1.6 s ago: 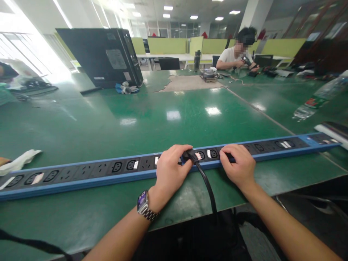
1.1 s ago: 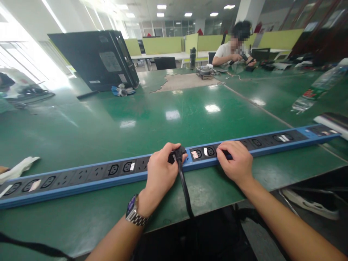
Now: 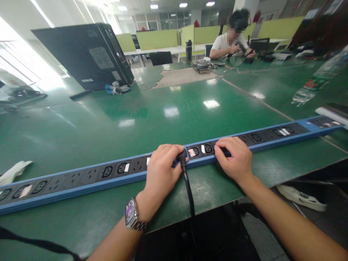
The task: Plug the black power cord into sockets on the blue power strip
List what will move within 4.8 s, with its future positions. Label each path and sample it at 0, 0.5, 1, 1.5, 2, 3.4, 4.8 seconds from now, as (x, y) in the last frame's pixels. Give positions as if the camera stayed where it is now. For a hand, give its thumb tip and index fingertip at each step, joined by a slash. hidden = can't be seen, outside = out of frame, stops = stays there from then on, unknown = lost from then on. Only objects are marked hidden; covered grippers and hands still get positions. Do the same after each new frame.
black power cord with plug: (183, 157) (216, 133) (226, 142) (224, 139) (274, 130) (126, 169) (217, 142)
left hand: (184, 159)/(185, 153) (215, 141)/(214, 110) (184, 157)/(180, 149) (184, 156)/(181, 149) (184, 156)/(180, 149) (121, 175)/(135, 160) (210, 148)/(216, 124)
right hand: (217, 148)/(216, 150) (219, 133)/(214, 128) (217, 144)/(224, 149) (222, 137)/(227, 139) (266, 134)/(268, 130) (222, 144)/(222, 146) (216, 145)/(214, 127)

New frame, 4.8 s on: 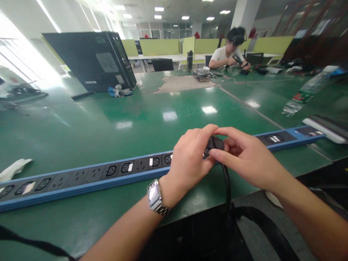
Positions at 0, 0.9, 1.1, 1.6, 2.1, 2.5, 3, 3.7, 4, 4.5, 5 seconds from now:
black power cord with plug: (216, 145) (263, 139) (269, 138) (264, 140) (138, 172) (135, 165) (133, 168) (157, 160) (180, 157) (187, 149) (222, 149)
left hand: (210, 150)/(215, 130) (194, 160)/(193, 152) (194, 160)/(193, 152) (193, 160)/(192, 152) (155, 164)/(152, 148) (145, 170)/(148, 159) (140, 173)/(148, 158) (163, 165)/(163, 147) (186, 158)/(184, 148) (190, 154)/(193, 139) (192, 158)/(187, 147)

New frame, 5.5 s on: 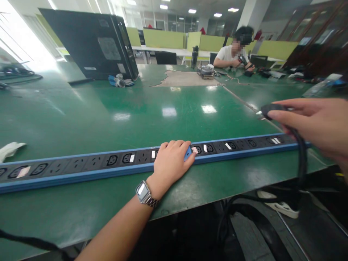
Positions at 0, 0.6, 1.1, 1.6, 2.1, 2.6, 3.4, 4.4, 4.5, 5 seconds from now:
black power cord with plug: (273, 111) (268, 141) (211, 154) (132, 158) (126, 147) (184, 153) (228, 146) (268, 143) (265, 140) (264, 140)
left hand: (194, 153)/(191, 146) (194, 153)/(190, 146) (207, 160)/(207, 138) (142, 159)/(142, 150) (149, 150)/(145, 136) (190, 157)/(189, 146) (188, 160)/(190, 148) (185, 157)/(185, 151) stops
right hand: (256, 119)/(257, 116) (261, 142)/(263, 138) (222, 154)/(219, 150) (219, 142)/(218, 142) (220, 147)/(217, 149) (220, 148)/(217, 150) (230, 145)/(240, 158) (267, 139)/(279, 148) (264, 138)/(275, 146) (264, 136)/(275, 144)

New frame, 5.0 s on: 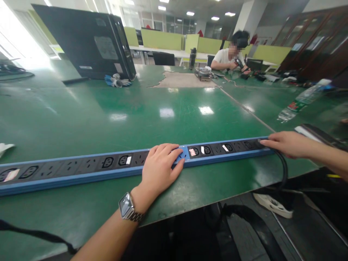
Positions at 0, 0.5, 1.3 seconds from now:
black power cord with plug: (263, 143) (147, 163) (134, 162)
left hand: (183, 160)/(184, 152) (161, 166)/(157, 141) (141, 169)/(146, 156)
right hand: (262, 139)/(273, 147) (208, 157)/(207, 159) (218, 155)/(218, 159)

